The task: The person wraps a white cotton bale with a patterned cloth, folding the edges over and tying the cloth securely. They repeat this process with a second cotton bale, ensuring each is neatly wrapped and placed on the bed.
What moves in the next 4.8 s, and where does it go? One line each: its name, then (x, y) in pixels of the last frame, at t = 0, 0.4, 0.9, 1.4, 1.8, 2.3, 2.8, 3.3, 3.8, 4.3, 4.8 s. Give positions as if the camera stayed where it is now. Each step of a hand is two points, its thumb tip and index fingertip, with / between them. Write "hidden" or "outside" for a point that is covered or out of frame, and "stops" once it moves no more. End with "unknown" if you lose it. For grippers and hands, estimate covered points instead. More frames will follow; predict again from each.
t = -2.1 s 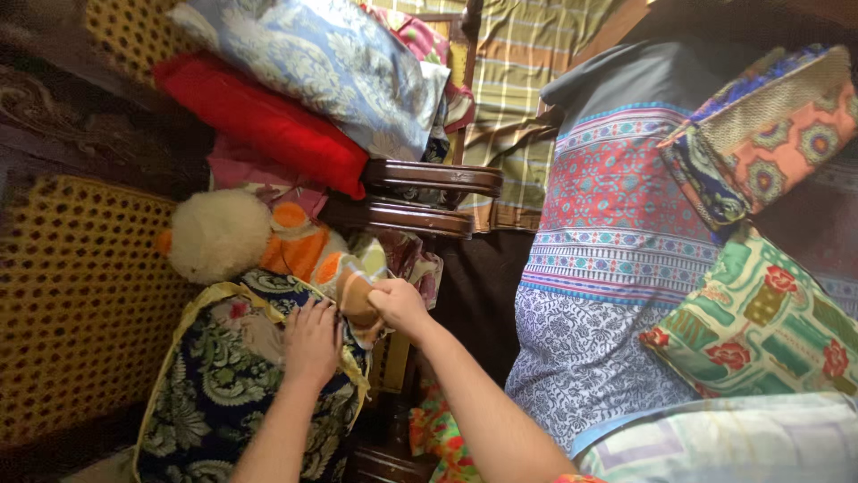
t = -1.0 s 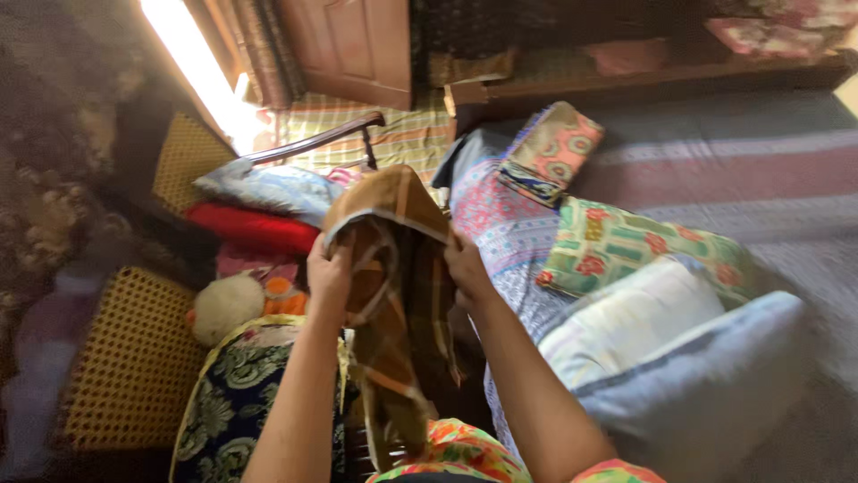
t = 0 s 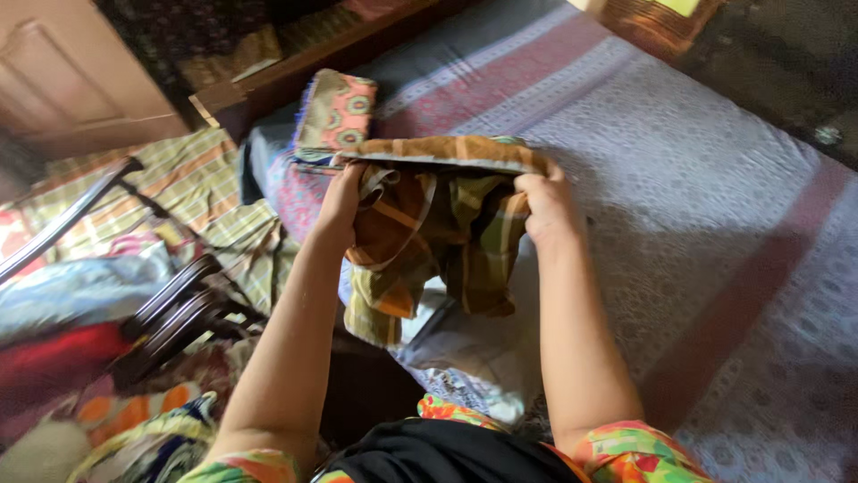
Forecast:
green and orange plaid pillowcase: (429, 215) (518, 176) (551, 180) (612, 254) (496, 322) (503, 326) (512, 321) (483, 329) (482, 252) (330, 191) (382, 209)
green and orange plaid pillowcase: (389, 288) (481, 238) (494, 243) (543, 188) (506, 227) (520, 222) (651, 258) (639, 330) stops
pale blue-white pillow with yellow lines: (483, 346) (483, 346) (483, 346) (483, 346) (483, 346) (483, 346) (483, 346) (483, 346) (483, 346) (511, 241) (536, 253)
left hand: (359, 160)/(376, 163) (428, 118)/(422, 121) (470, 121)/(481, 141) (513, 249)/(508, 233) (454, 292)/(452, 279) (450, 273)/(448, 272) (463, 251)/(473, 245) (461, 240)/(468, 226) (435, 221)/(424, 198) (331, 206)/(321, 198) (377, 213)/(371, 209)
right hand: (521, 181)/(521, 156) (661, 161)/(671, 151) (691, 176)/(690, 156) (754, 176)/(759, 172) (500, 241)/(525, 201) (568, 219)/(569, 217) (693, 238)/(695, 241) (457, 305)/(462, 282) (510, 235)/(509, 225) (417, 254)/(426, 248) (513, 275)/(526, 286)

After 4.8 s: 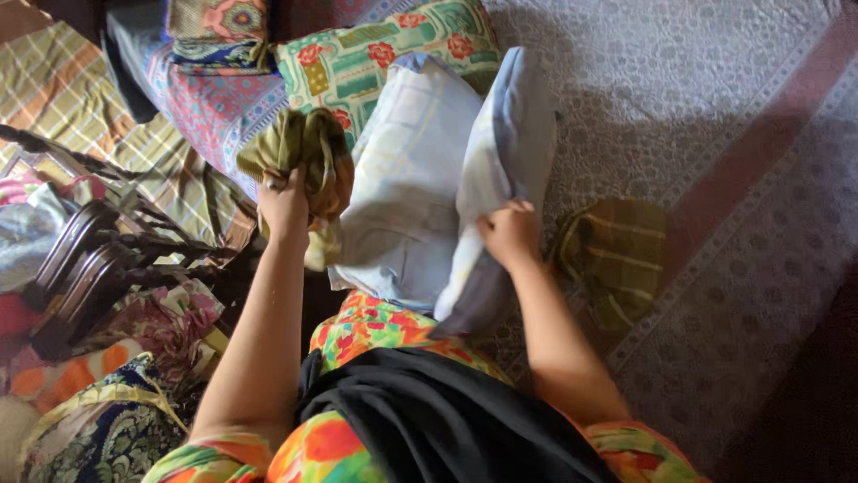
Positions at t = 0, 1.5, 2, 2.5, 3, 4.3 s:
green and orange plaid pillowcase: (306, 161) (416, 228) (424, 233) (429, 211) (433, 209) outside
pale blue-white pillow with yellow lines: (499, 188) (640, 304) stops
left hand: (300, 167)/(292, 163) (364, 155)/(375, 152) (405, 186)/(387, 159) (303, 169)/(307, 146) (279, 139)/(289, 133) outside
right hand: (476, 216)/(492, 225) (449, 120)/(448, 119) (440, 138)/(440, 134) (530, 129)/(530, 110) (579, 143)/(562, 122) outside

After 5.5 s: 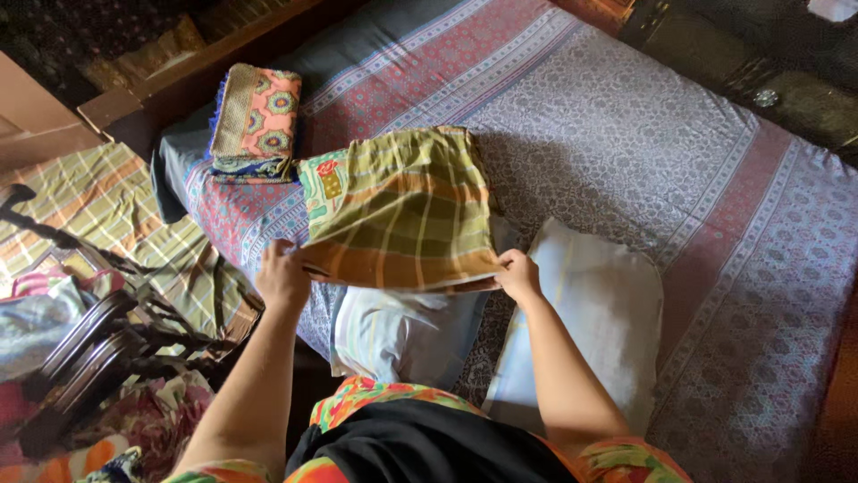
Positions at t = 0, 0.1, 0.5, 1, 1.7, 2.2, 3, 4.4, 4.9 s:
green and orange plaid pillowcase: (405, 215) (399, 206) (404, 218) (399, 159) (406, 185) (422, 179) stops
white cotton pillow: (402, 329) (402, 329) (402, 329) (402, 329) (402, 329) (402, 329) (441, 243) (431, 214) (418, 324)
left hand: (300, 263)/(308, 257) (291, 264)/(292, 261) (295, 319)/(286, 320) (306, 176)/(306, 172) (375, 281)/(353, 254) (420, 294)/(430, 265) (429, 286)/(430, 259) (359, 193)/(362, 198) (381, 308)/(359, 323)
right hand: (497, 273)/(500, 262) (507, 280)/(511, 269) (493, 310)/(493, 315) (488, 133)/(491, 125) (435, 260)/(441, 243) (463, 279)/(485, 283) (466, 276)/(471, 293) (507, 238)/(498, 231) (501, 343)/(508, 335)

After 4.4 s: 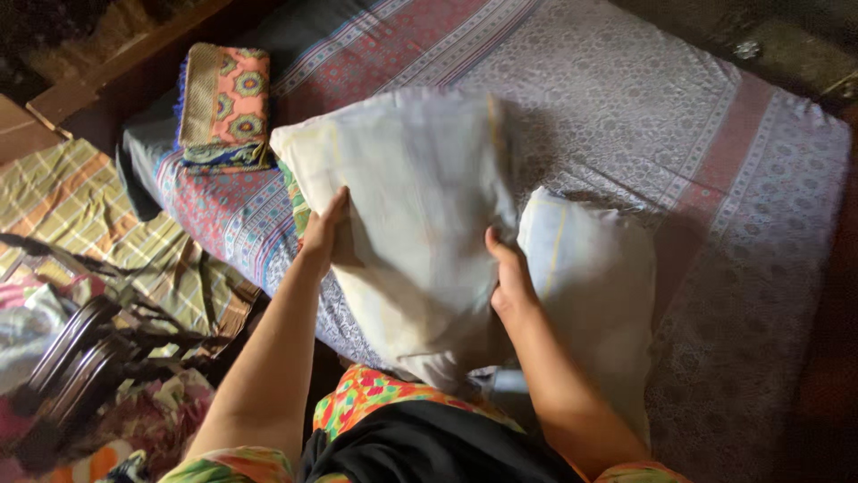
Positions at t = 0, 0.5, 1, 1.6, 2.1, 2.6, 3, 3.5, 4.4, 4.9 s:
green and orange plaid pillowcase: (300, 212) (300, 212) (300, 212) (300, 212) (300, 212) (300, 212) (406, 132) (402, 137) (411, 165) (413, 161)
white cotton pillow: (409, 228) (413, 323) (417, 338) (398, 341) (415, 364) (411, 362) (417, 353) (412, 350) stops
left hand: (339, 193)/(343, 195) (371, 303)/(351, 319) (397, 329)/(384, 330) (362, 248)/(354, 228) (390, 273)/(392, 247) (380, 273)/(385, 253) (389, 268)/(391, 268) (375, 269)/(373, 258) (382, 270)/(361, 269) (361, 275)/(348, 263)
right hand: (489, 230)/(480, 222) (491, 327)/(498, 317) (399, 235)/(409, 231) (377, 259)/(393, 268) (394, 280)/(410, 285) (403, 277)/(405, 266) (409, 257)/(399, 239) (404, 247)/(403, 244) (476, 264)/(478, 273) (465, 247)/(472, 264)

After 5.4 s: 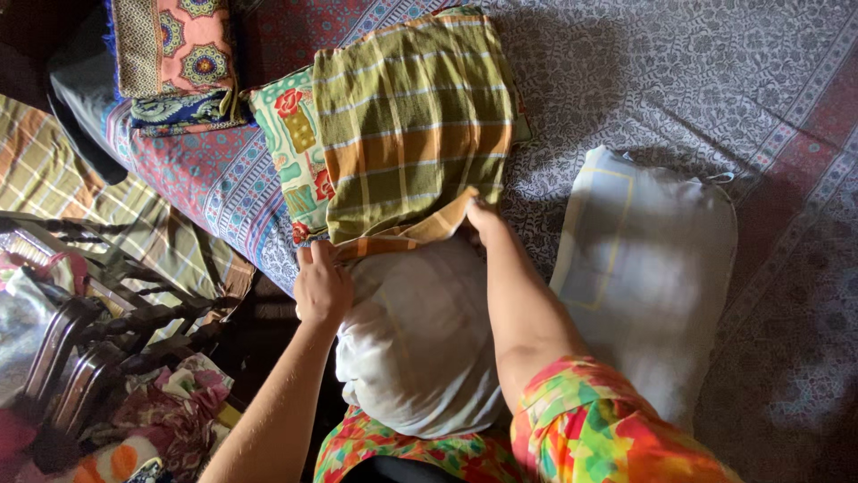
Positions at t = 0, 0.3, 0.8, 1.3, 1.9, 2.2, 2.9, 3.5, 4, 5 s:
green and orange plaid pillowcase: (413, 131) (406, 125) (414, 124) (410, 140) (406, 139) (394, 159) (407, 170) (408, 179) (399, 176) (429, 216)
white cotton pillow: (416, 335) (416, 335) (416, 335) (412, 337) (420, 330) (415, 342) (438, 335) (427, 344) (432, 344) (446, 353)
left hand: (334, 269)/(327, 252) (353, 261)/(331, 259) (341, 250)/(333, 266) (327, 270)/(328, 269) (327, 255)/(318, 261) (296, 270)/(281, 265) (297, 310)/(294, 301) (324, 282)/(324, 275) (348, 282)/(336, 258) (363, 351)/(358, 359)
right hand: (470, 186)/(478, 207) (449, 158)/(438, 164) (426, 224)/(438, 216) (454, 230)/(465, 246) (510, 243)/(509, 240) (509, 259)/(508, 251) (551, 272)/(540, 258) (547, 319)/(544, 319) (534, 309)/(529, 294) (554, 294)/(559, 283)

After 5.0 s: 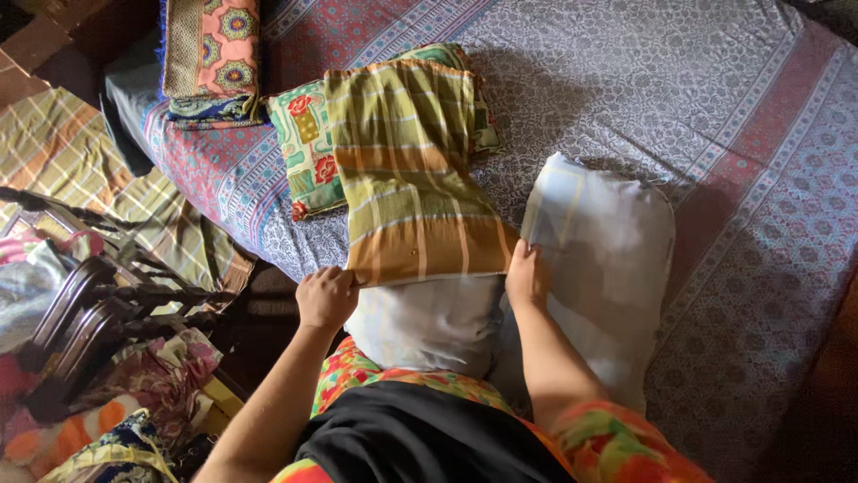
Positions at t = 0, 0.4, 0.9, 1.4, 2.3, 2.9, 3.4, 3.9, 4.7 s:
green and orange plaid pillowcase: (413, 174) (405, 166) (399, 159) (372, 152) (367, 145) (387, 136) (400, 135) (388, 132) (380, 117)
white cotton pillow: (426, 306) (419, 301) (414, 290) (388, 312) (371, 299) (407, 294) (418, 268) (390, 283) (386, 278)
left hand: (353, 277)/(348, 284) (355, 276)/(348, 278) (384, 273)/(342, 235) (402, 263)/(345, 214) (358, 255)/(325, 217) (385, 194)/(396, 172) (380, 235)/(378, 223) (344, 272)/(331, 258) (340, 224)/(332, 208)
right hand: (520, 254)/(524, 245) (501, 260)/(508, 245) (476, 239)/(477, 236) (390, 237)/(391, 233) (393, 331)/(399, 277) (417, 307)/(438, 243) (389, 314)/(397, 283) (355, 291)/(356, 281) (380, 235)/(374, 210)

